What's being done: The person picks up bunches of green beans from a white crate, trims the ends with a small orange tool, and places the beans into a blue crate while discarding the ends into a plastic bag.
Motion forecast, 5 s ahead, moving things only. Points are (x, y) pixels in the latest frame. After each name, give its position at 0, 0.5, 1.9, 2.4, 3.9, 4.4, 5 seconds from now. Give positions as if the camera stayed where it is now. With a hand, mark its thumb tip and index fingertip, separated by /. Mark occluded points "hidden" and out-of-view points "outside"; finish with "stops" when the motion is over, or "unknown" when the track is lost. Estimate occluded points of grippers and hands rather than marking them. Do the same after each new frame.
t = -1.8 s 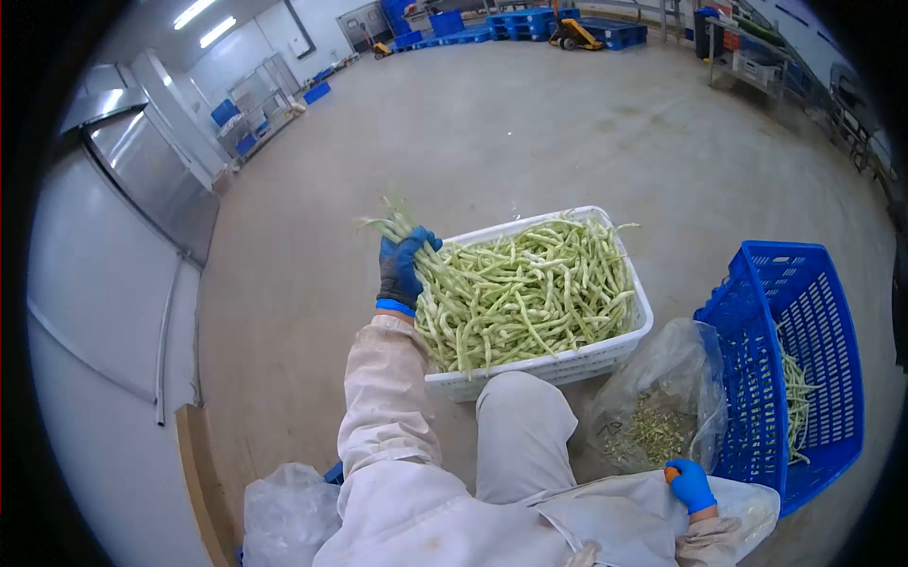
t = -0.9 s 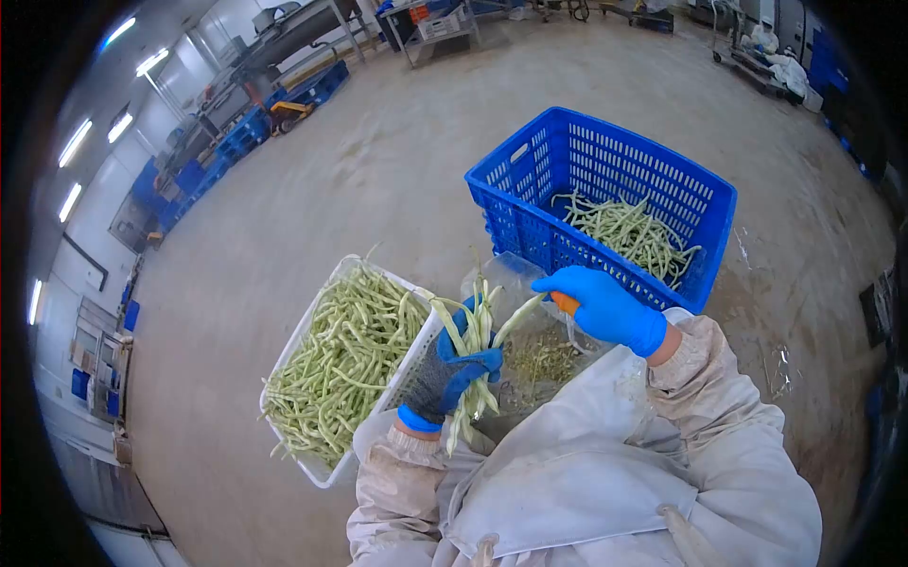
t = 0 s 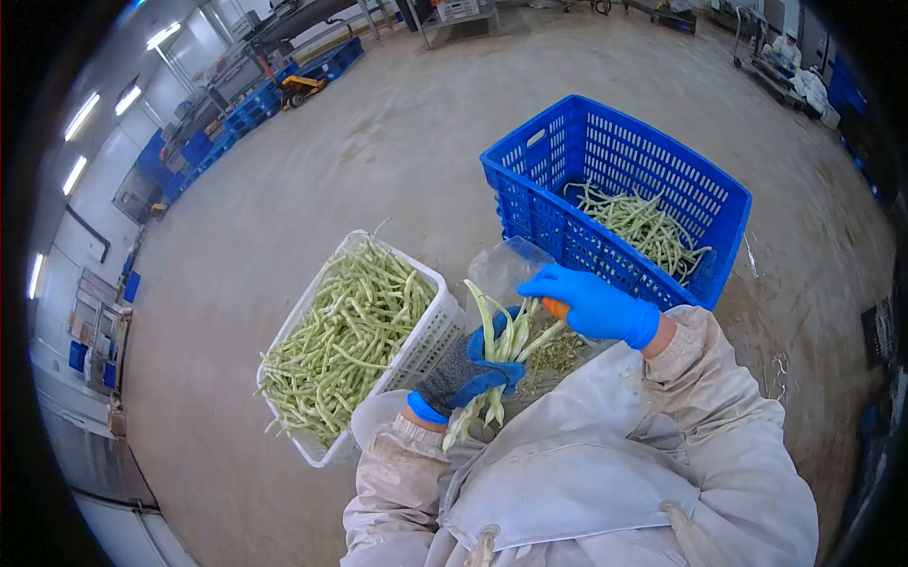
small orange trimming tool: (555, 306) (550, 332) (546, 342) (546, 365) (508, 326) (549, 314) (562, 303)
left hand: (521, 373)/(517, 318) (515, 380)/(515, 321) (527, 384)/(526, 319) (511, 353)/(515, 329) (504, 357)/(484, 304) (515, 371)/(504, 326) (521, 371)/(498, 318)
right hand: (556, 306)/(524, 294) (554, 326)/(538, 322) (539, 341)/(526, 338) (537, 363)/(528, 356) (506, 318)/(480, 300) (543, 315)/(526, 311) (560, 305)/(553, 298)

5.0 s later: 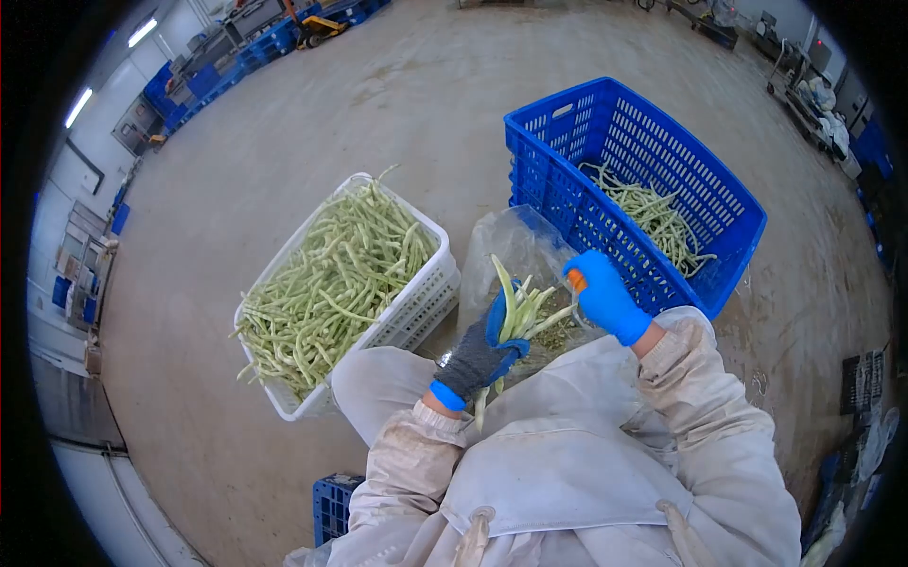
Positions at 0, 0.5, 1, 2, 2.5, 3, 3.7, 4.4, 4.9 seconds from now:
bunch of green beans: (511, 336) (510, 350) (507, 353) (527, 353) (555, 338) (545, 351) (528, 251) (520, 246) (546, 274)
small orange trimming tool: (576, 281) (571, 294) (565, 310) (572, 313) (641, 275) (629, 287) (615, 301) (581, 301) (608, 272)
left hand: (526, 345)/(511, 285) (517, 366)/(524, 305) (522, 362)/(530, 306) (540, 367)/(549, 318) (569, 359)/(583, 304) (537, 380)/(562, 322) (533, 235)/(538, 228) (530, 231)/(513, 212) (569, 267)/(564, 236)
right hand: (574, 282)/(568, 274) (561, 310)/(529, 303) (553, 314)/(545, 305) (573, 314)/(564, 299) (629, 270)/(616, 236) (605, 316)/(595, 307) (609, 298)/(601, 273) (582, 296)/(573, 280) (607, 281)/(591, 265)

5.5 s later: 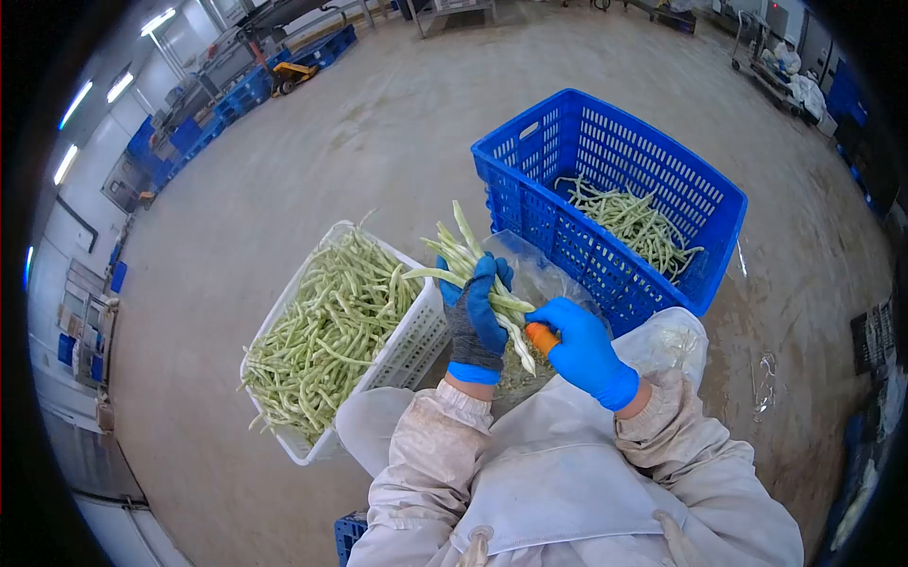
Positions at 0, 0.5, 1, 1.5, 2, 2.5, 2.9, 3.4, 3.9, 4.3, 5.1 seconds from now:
bunch of green beans: (485, 286) (515, 302) (471, 295) (480, 302) (507, 317) (497, 332) (452, 306) (466, 305) (471, 307) stops
small orange trimming tool: (541, 337) (569, 304) (576, 348) (543, 354) (572, 288) (671, 207) (568, 339) (515, 329) (520, 335) (520, 332) (525, 344)
left hand: (484, 264)/(471, 250) (511, 283)/(518, 272) (452, 275)/(459, 267) (471, 282)/(480, 276) (524, 309)/(522, 279) (502, 325)/(510, 292) (436, 283)/(442, 275) (459, 285)/(459, 274) (464, 291)/(466, 281) (475, 301)/(478, 294) (469, 294)/(473, 287)
right hand: (530, 335)/(529, 324) (565, 295)/(560, 290) (566, 343)/(560, 322) (560, 361)/(548, 356) (576, 284)/(566, 272) (667, 203)/(667, 190) (560, 341)/(547, 324) (505, 326)/(499, 311) (511, 330)/(504, 316) (522, 327)/(513, 316) (517, 340)/(512, 327)

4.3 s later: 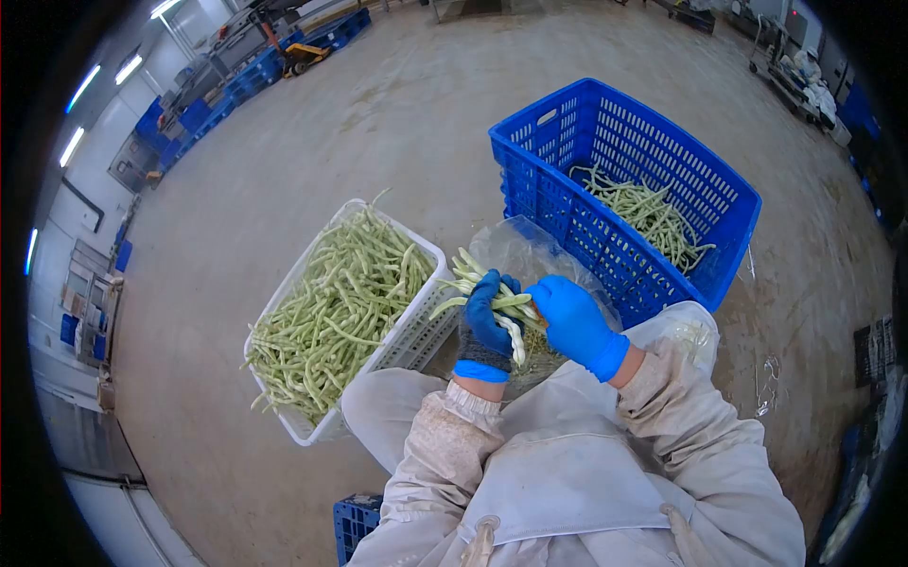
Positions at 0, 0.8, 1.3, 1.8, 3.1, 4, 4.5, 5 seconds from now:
bunch of green beans: (491, 295) (491, 293) (488, 295) (441, 279) (457, 265) (514, 305) (640, 144) hidden
small orange trimming tool: (538, 316) (542, 329) (534, 319) (537, 342) (535, 294) (622, 270) (593, 330) (579, 340)
left hand: (493, 282)/(496, 275) (487, 275)/(491, 268) (486, 277)/(489, 271) (440, 254)/(388, 253) (429, 254)/(434, 243) (509, 283)/(513, 250) (636, 153)/(619, 143) (317, 331)/(308, 316)
right hand: (540, 311)/(531, 299) (535, 324)/(530, 310) (528, 315)/(524, 304) (531, 335)/(526, 319) (531, 286)/(526, 272) (618, 263)/(617, 247) (588, 321)/(580, 307) (574, 341)/(568, 329)

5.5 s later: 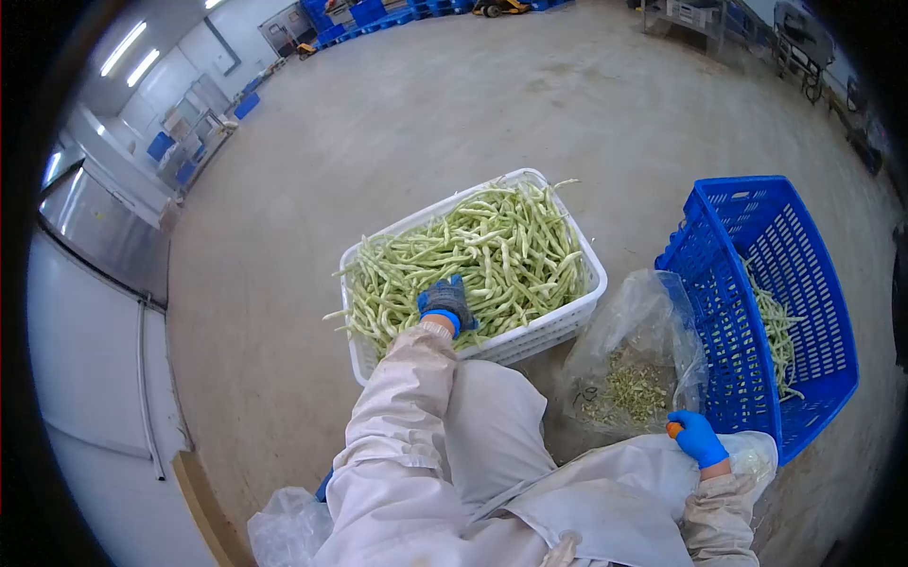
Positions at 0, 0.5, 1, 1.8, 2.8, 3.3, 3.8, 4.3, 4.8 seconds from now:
small orange trimming tool: (674, 430) (670, 425) (668, 422) (668, 422) (669, 421) (668, 420) (672, 423) (668, 418) (739, 352)
bunch of green beans: (443, 288) (442, 281) (451, 281) (452, 266) (430, 271) (385, 240) (396, 269) (345, 232) (662, 355)
left hand: (479, 323)/(454, 283) (453, 310)/(455, 272) (460, 294)/(474, 270) (455, 284)/(449, 261) (448, 296)/(440, 277) (397, 244)/(393, 237) (420, 267)/(408, 257) (359, 219)/(366, 209) (660, 344)/(674, 317)
right hand: (669, 428)/(670, 418) (664, 425)/(665, 415) (662, 421)/(663, 410) (666, 420)/(664, 409) (665, 419)/(666, 406) (666, 418)/(665, 406) (669, 422)/(670, 413) (664, 416)/(664, 406) (736, 344)/(737, 310)

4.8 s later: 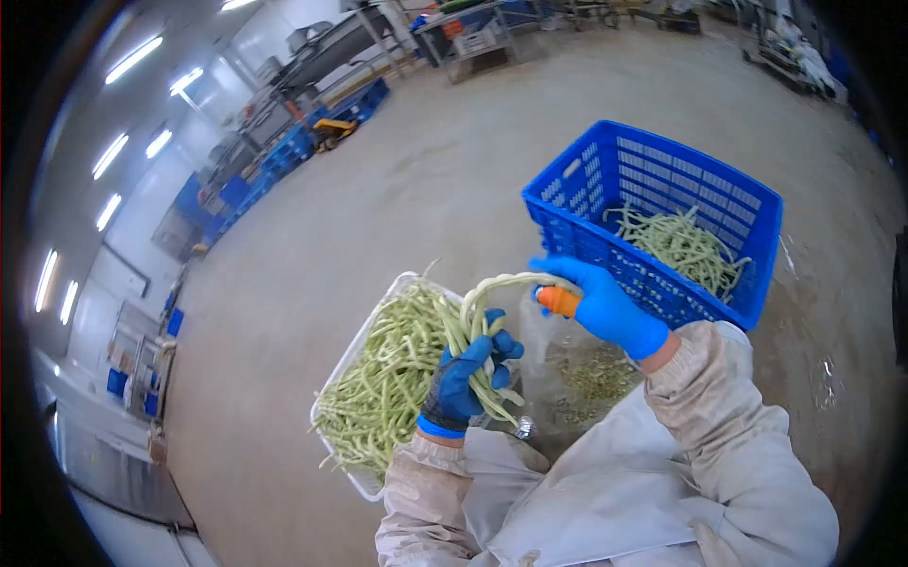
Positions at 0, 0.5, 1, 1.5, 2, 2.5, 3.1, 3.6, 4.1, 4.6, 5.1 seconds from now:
small orange trimming tool: (558, 299) (623, 343) (630, 341) (669, 298) (606, 376) (600, 383) (613, 354) (601, 372) (609, 353) (609, 387) (597, 386)
bunch of green beans: (475, 347) (561, 345) (557, 363) (561, 373) (563, 383) (571, 390) (571, 389) (569, 395) (574, 397) (567, 393) (567, 388)
left hand: (480, 341)/(494, 316) (588, 356)/(577, 326) (576, 369)/(569, 349) (581, 379)/(581, 358) (583, 397)/(569, 358) (590, 405)/(579, 378) (581, 399)/(582, 386) (575, 405)/(581, 397) (579, 410)/(586, 402) (582, 405)/(583, 392) (581, 402)/(584, 389)
right hand: (544, 298)/(534, 275) (623, 337)/(610, 325) (624, 342)/(614, 324) (666, 291)/(664, 292) (599, 375)/(585, 368) (593, 387)/(587, 380) (604, 366)/(595, 358) (605, 374)/(581, 363) (604, 361)/(595, 358) (604, 393)/(583, 389) (596, 386)/(589, 382)

